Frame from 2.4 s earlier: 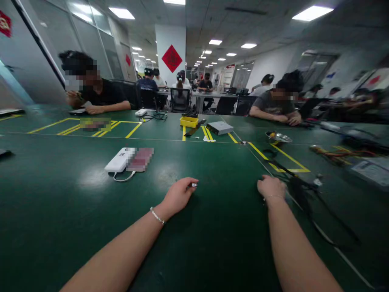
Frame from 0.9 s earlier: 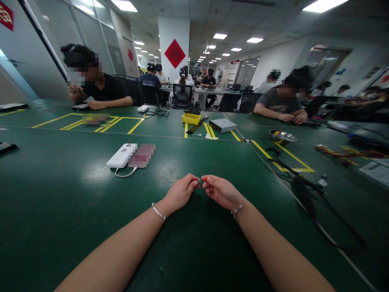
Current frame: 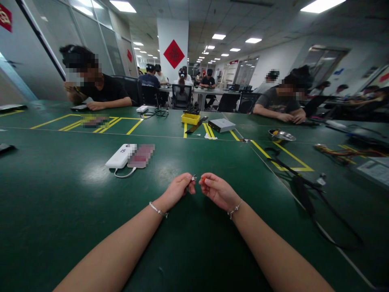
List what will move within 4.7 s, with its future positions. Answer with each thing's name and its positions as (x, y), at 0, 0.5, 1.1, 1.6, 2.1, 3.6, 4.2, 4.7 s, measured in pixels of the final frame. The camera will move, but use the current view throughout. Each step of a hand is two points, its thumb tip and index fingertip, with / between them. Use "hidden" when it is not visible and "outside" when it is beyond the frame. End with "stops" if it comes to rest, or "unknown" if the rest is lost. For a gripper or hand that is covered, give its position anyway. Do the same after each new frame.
left hand: (191, 175)/(195, 184) (197, 183)/(193, 180) (197, 183)/(195, 181) (197, 183)/(195, 181) (195, 181)/(193, 181) (198, 185)/(195, 181) (192, 179)/(190, 172) (192, 181)/(192, 176)
right hand: (205, 182)/(204, 178) (207, 176)/(205, 179) (202, 180)/(202, 176) (199, 180)/(197, 173) (200, 182)/(197, 171) (200, 178)/(197, 172) (264, 174)/(261, 172) (271, 175)/(269, 171)

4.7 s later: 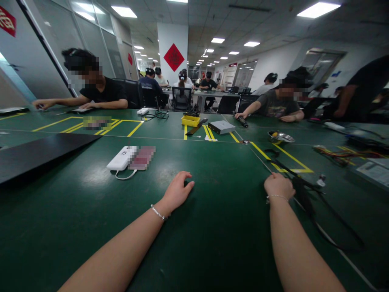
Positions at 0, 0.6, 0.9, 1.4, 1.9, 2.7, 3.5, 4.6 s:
small black and silver switch body: hidden (268, 183) hidden hidden hidden (194, 184) (187, 179) (196, 183)
small orange cap: hidden (271, 181) (271, 181) (271, 181) (271, 181) (271, 181) hidden (202, 185)
left hand: (192, 183)/(193, 177) (196, 186)/(195, 177) (198, 189)/(197, 180) (197, 190)/(197, 181) (198, 190)/(197, 182) (195, 189)/(196, 181) (191, 181)/(190, 176) (197, 189)/(195, 179)
right hand: (271, 176)/(269, 172) (194, 197)/(190, 185) (241, 173)/(243, 167) (265, 180)/(266, 178) (270, 182)/(269, 179) (193, 185)/(192, 182) unknown

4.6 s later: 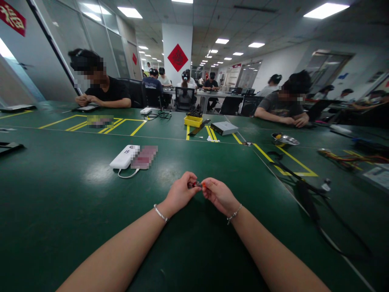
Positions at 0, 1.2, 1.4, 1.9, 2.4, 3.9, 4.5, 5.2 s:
small orange cap: (204, 187) (204, 183) (204, 183) (206, 181) (204, 181) (201, 179) (201, 181) hidden
right hand: (205, 181)/(204, 185) (205, 186)/(206, 180) (206, 183)/(205, 180) (208, 182)/(207, 178) (205, 183)/(204, 180) (200, 188)/(199, 178) (200, 188)/(198, 179) (259, 173)/(258, 172)

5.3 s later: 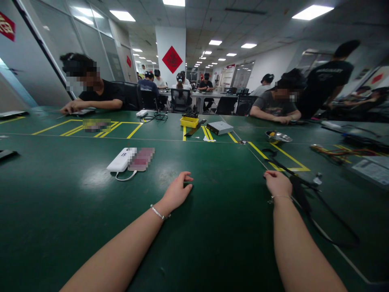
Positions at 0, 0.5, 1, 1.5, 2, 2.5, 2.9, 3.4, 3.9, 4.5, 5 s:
small black and silver switch body: hidden hidden (268, 180) (248, 180) (226, 179) (202, 179) (191, 180) (190, 181) stops
small orange cap: hidden hidden (267, 179) (267, 179) (267, 179) (267, 179) (267, 179) (239, 181) (205, 182) (200, 182) (202, 180)
left hand: (191, 185)/(191, 175) (191, 185)/(190, 175) (191, 189)/(194, 176) (192, 192)/(195, 177) (193, 192)/(194, 177) (196, 190)/(197, 176) (194, 184)/(195, 176) (195, 186)/(194, 179) (194, 186)/(195, 180) (194, 187)/(194, 181) (194, 187)/(194, 184)
right hand: (265, 174)/(264, 173) (260, 171)/(258, 167) (192, 197)/(188, 183) (263, 176)/(270, 173) (267, 179)/(268, 178) (205, 179)/(202, 176) (214, 176)/(212, 171) (263, 180)/(260, 177) (207, 176)/(207, 176) (202, 181)/(201, 179) (204, 175)/(201, 182)

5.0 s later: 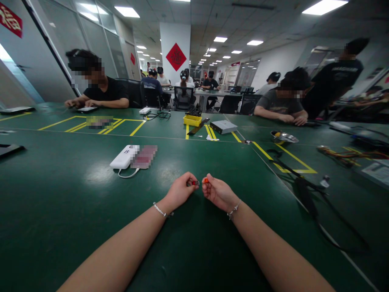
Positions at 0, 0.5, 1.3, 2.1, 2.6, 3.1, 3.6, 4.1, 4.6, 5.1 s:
small black and silver switch body: (195, 183) (196, 178) (198, 180) (199, 180) (199, 181) (196, 177) (197, 182) (223, 181) (247, 181) (268, 180)
small orange cap: (205, 180) (204, 179) (204, 180) (204, 178) (202, 178) (199, 176) (199, 179) (225, 180) (249, 182) (270, 183)
right hand: (208, 175)/(204, 182) (206, 182)/(207, 178) (206, 178)/(202, 178) (206, 179)/(205, 177) (202, 180)/(201, 178) (201, 180)/(198, 173) (200, 181)/(198, 177) (266, 175)/(262, 174) (265, 171)/(263, 167) (199, 191)/(194, 179)

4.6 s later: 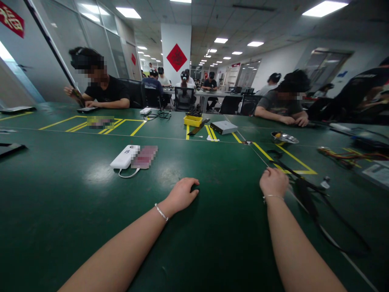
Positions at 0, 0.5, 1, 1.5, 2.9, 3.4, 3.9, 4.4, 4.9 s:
small black and silver switch body: (247, 181) (269, 181) hidden hidden hidden (197, 185) stops
small orange cap: (249, 182) (271, 184) hidden hidden hidden hidden (206, 183) stops
left hand: (198, 191)/(200, 185) (199, 195)/(202, 183) (198, 195)/(201, 184) (199, 196)/(201, 184) (198, 183)/(200, 182) (199, 188)/(200, 183) stops
right hand: (266, 172)/(264, 168) (199, 191)/(195, 179) (266, 176)/(275, 175) (268, 180)/(269, 181) (263, 177)/(268, 175) (247, 177)/(245, 176) (207, 179)/(207, 182) (207, 178)/(205, 182) (206, 182)/(209, 180)

